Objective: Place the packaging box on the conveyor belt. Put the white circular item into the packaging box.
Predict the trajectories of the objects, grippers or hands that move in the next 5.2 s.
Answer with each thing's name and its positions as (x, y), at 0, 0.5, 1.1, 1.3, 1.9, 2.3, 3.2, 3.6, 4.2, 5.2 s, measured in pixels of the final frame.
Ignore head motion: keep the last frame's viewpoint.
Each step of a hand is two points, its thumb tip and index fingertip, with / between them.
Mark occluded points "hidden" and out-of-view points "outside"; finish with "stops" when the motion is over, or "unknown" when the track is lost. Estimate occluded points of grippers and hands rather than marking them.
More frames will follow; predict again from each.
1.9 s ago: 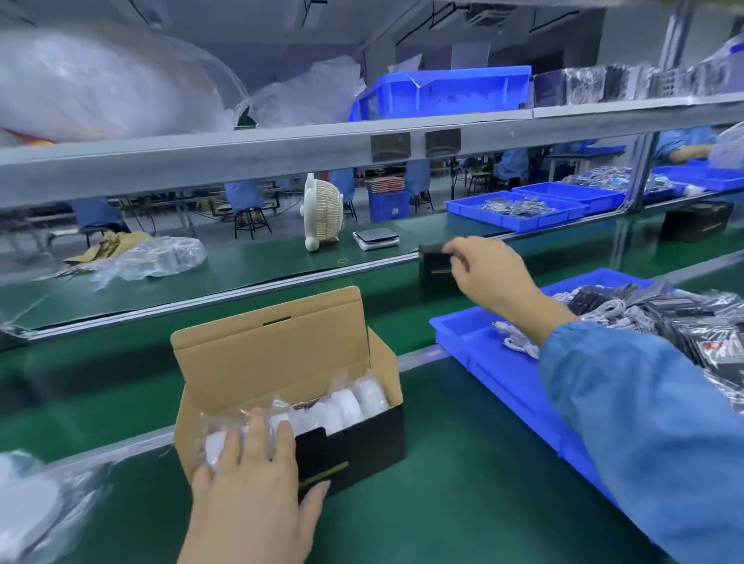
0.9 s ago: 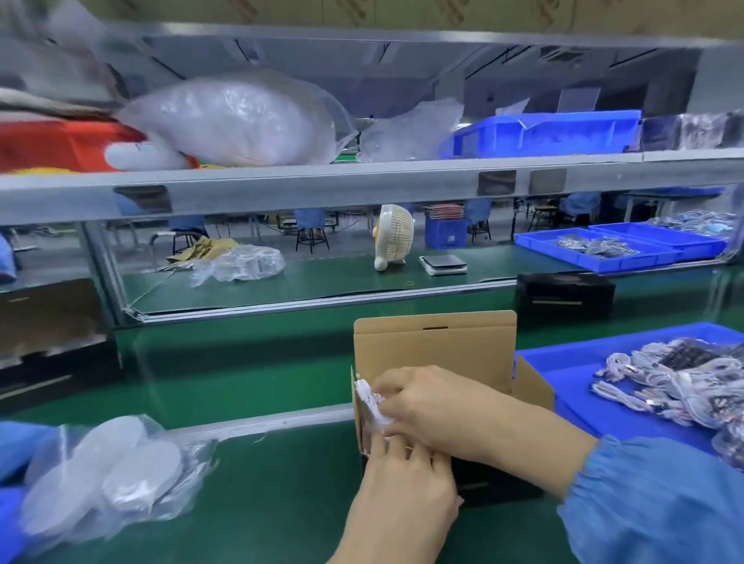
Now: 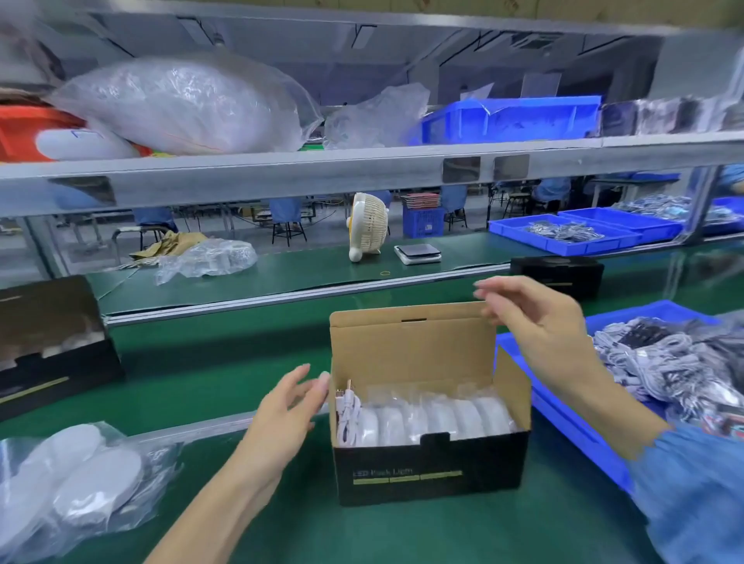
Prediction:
black packaging box: (428, 424) (429, 447) (432, 456) (428, 455) (410, 459) (405, 453) (400, 456) (389, 445) (449, 311) (449, 311)
black packaging box: (52, 349) (52, 349) (52, 349) (52, 349) (52, 349) (52, 349) (52, 349) (52, 349) (239, 320) (362, 422)
left hand: (327, 376)/(322, 363) (365, 414)/(369, 380) (370, 436)/(370, 405) (372, 451)/(382, 421) (368, 458)/(382, 423) (369, 441)/(382, 421) (373, 459)/(382, 437) (376, 459)/(385, 440) (236, 357)/(227, 348) (362, 515)/(357, 491)
right hand: (488, 301)/(475, 287) (478, 399)/(471, 375) (486, 426)/(480, 410) (487, 448)/(476, 428) (437, 451)/(434, 430) (440, 449)/(436, 428) (434, 453)/(435, 438) (421, 444)/(405, 427) (572, 317)/(565, 311) (554, 314)/(550, 297)

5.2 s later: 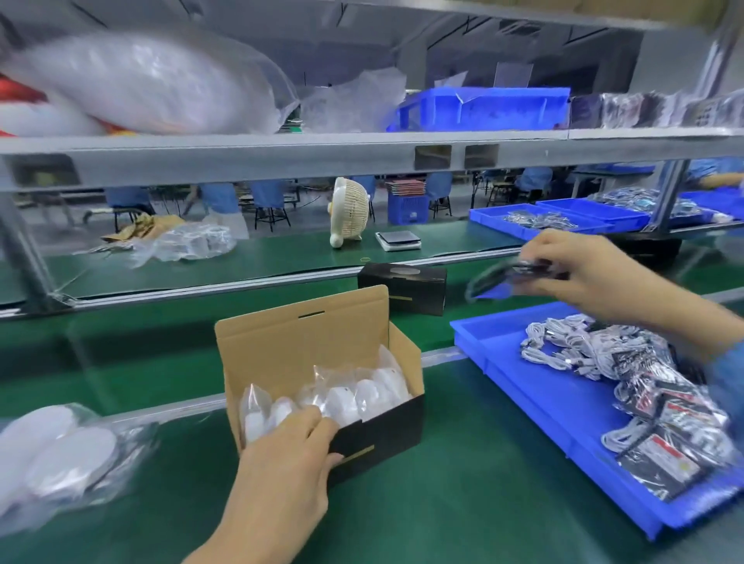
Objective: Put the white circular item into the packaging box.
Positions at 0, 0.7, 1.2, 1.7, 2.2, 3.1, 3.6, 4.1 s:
black packaging box: (325, 395) (339, 421) (348, 406) (348, 408) (350, 401) (421, 423) (444, 444) (448, 447)
coiled white cable: hidden hidden hidden hidden hidden (345, 360) (350, 454) (356, 446)
bagged black remote: (509, 277) (309, 413) hidden hidden hidden hidden hidden hidden
bagged black remote: hidden hidden (362, 378) (355, 392) hidden hidden hidden hidden
left hand: (330, 484)/(325, 462) (360, 531)/(371, 485) (390, 448)/(352, 392) (337, 522)/(321, 444) outside/(309, 474) (429, 537)/(385, 488) (380, 468)/(401, 482) (365, 411)/(372, 387)
right hand: (511, 298)/(508, 281) (311, 405)/(300, 387) (373, 358)/(365, 355) (391, 367)/(378, 366) (391, 370)/(379, 380) (330, 357)/(345, 346) (361, 429)/(333, 436) (533, 374)/(531, 334)

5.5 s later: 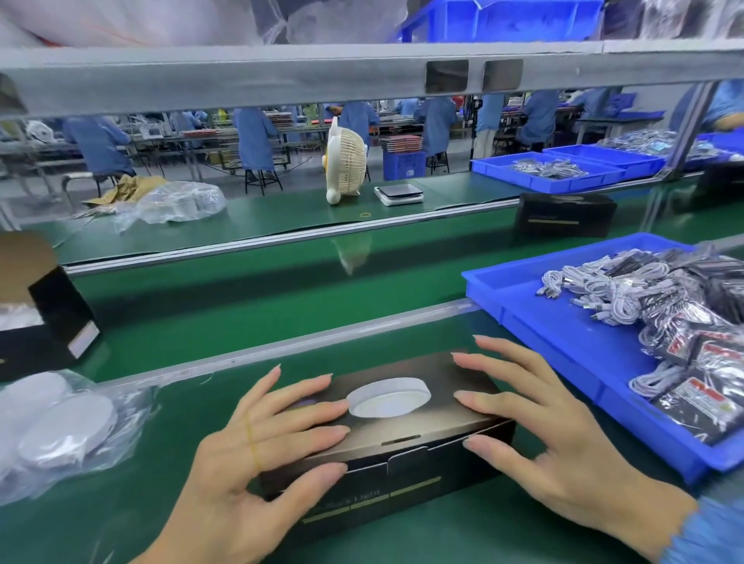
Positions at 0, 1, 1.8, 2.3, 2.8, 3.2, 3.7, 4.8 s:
black packaging box: (389, 442) (373, 431) (351, 319) (400, 239) stops
black packaging box: (41, 314) (41, 314) (41, 314) (132, 286) (287, 288) (417, 373) (387, 385) (424, 366)
coiled white cable: hidden hidden hidden hidden (590, 301) (577, 211) hidden (439, 293)
left hand: (346, 453)/(345, 426) (337, 466)/(350, 430) (278, 420)/(297, 366) (134, 339)/(114, 307) (291, 358)/(292, 333) (409, 418)/(346, 364) (389, 530)/(373, 474) (455, 354)/(469, 348)
right hand: (465, 433)/(452, 402) (427, 438)/(404, 403) (383, 328)/(349, 292) (513, 295)/(498, 294) (600, 300)/(595, 288) (575, 220)/(570, 221) (316, 385)/(298, 394) (452, 289)/(451, 286)

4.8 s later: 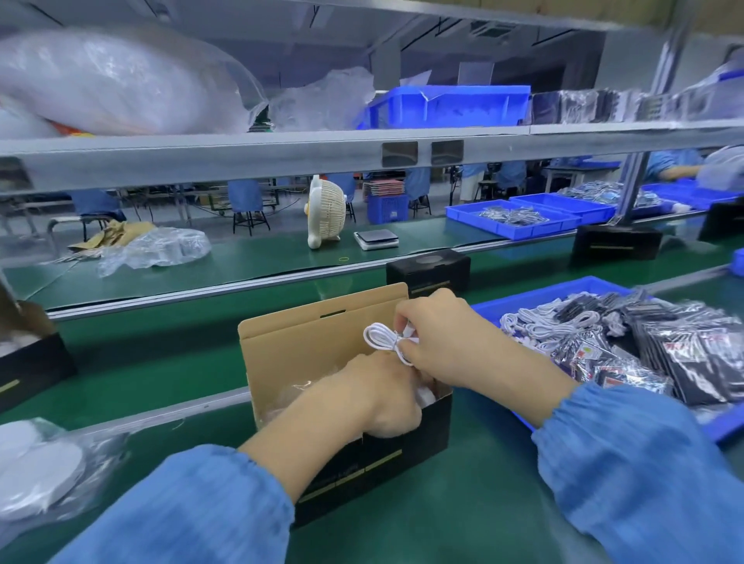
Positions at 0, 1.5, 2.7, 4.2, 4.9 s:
black packaging box: (349, 407) (340, 403) (358, 380) (337, 389) (335, 390)
coiled white cable: (389, 340) (368, 358) (263, 413) stops
bagged black remote: hidden hidden hidden (561, 392) (565, 376)
bagged white puck light: (285, 407) (274, 420) hidden hidden hidden
left hand: (408, 394)/(424, 389) (292, 329)/(275, 328) (356, 428)/(323, 397) (334, 466)/(313, 435) (323, 477)/(310, 429)
right hand: (403, 336)/(403, 332) (377, 359)/(373, 351) (435, 296)/(423, 293) (563, 408)/(537, 371) (555, 375)/(555, 358)

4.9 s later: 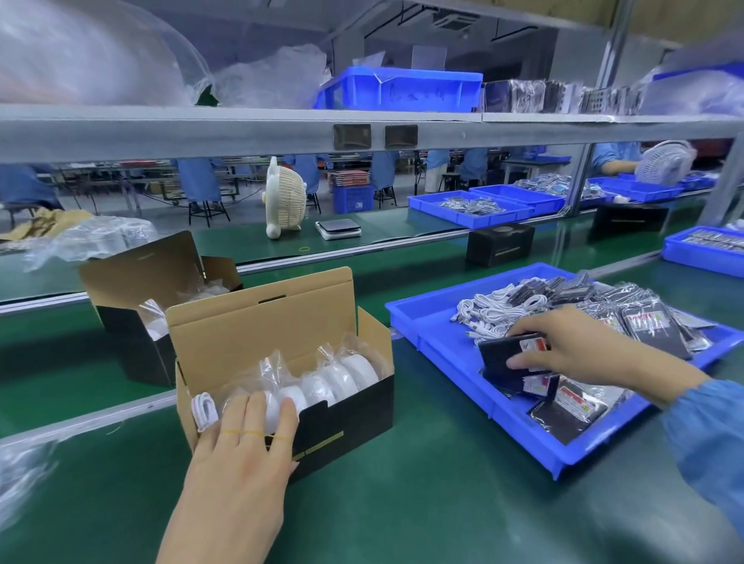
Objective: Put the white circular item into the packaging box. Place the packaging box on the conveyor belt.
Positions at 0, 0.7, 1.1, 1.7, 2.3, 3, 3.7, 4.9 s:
black packaging box: (285, 381) (282, 383) (290, 382) (289, 382) (274, 385) (234, 384) (243, 405) (239, 454)
bagged black remote: (514, 356) (491, 365) (376, 300) (235, 390) hidden hidden hidden hidden
bagged black remote: hidden hidden hidden hidden (514, 380) (266, 369) hidden hidden
left hand: (274, 472)/(261, 423) (276, 482)/(256, 429) (258, 509)/(260, 432) (257, 466)/(255, 457) (328, 414)/(314, 349) (268, 468)/(223, 417) (98, 391)/(79, 369) (205, 483)/(225, 449)
right hand: (504, 356)/(505, 340) (490, 374)/(462, 354) (345, 279)/(342, 268) (234, 369)/(218, 380) (505, 396)/(492, 359) (299, 343)/(287, 350) (328, 316)/(322, 298) (322, 422)/(310, 404)

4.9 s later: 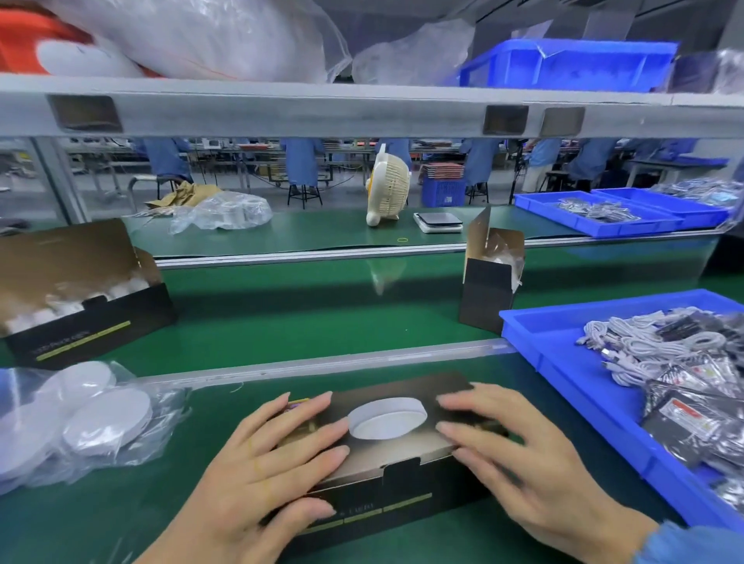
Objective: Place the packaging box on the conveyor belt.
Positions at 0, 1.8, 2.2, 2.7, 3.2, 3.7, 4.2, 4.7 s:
black packaging box: (378, 459) (497, 244) stops
black packaging box: (492, 277) hidden (460, 373) (413, 362) (430, 357) (420, 360) (428, 366) (442, 361)
coiled white cable: hidden hidden hidden (716, 444) (716, 444) (716, 444) (697, 436) hidden
bagged black remote: hidden (655, 427) (672, 419) (367, 390) hidden hidden hidden hidden

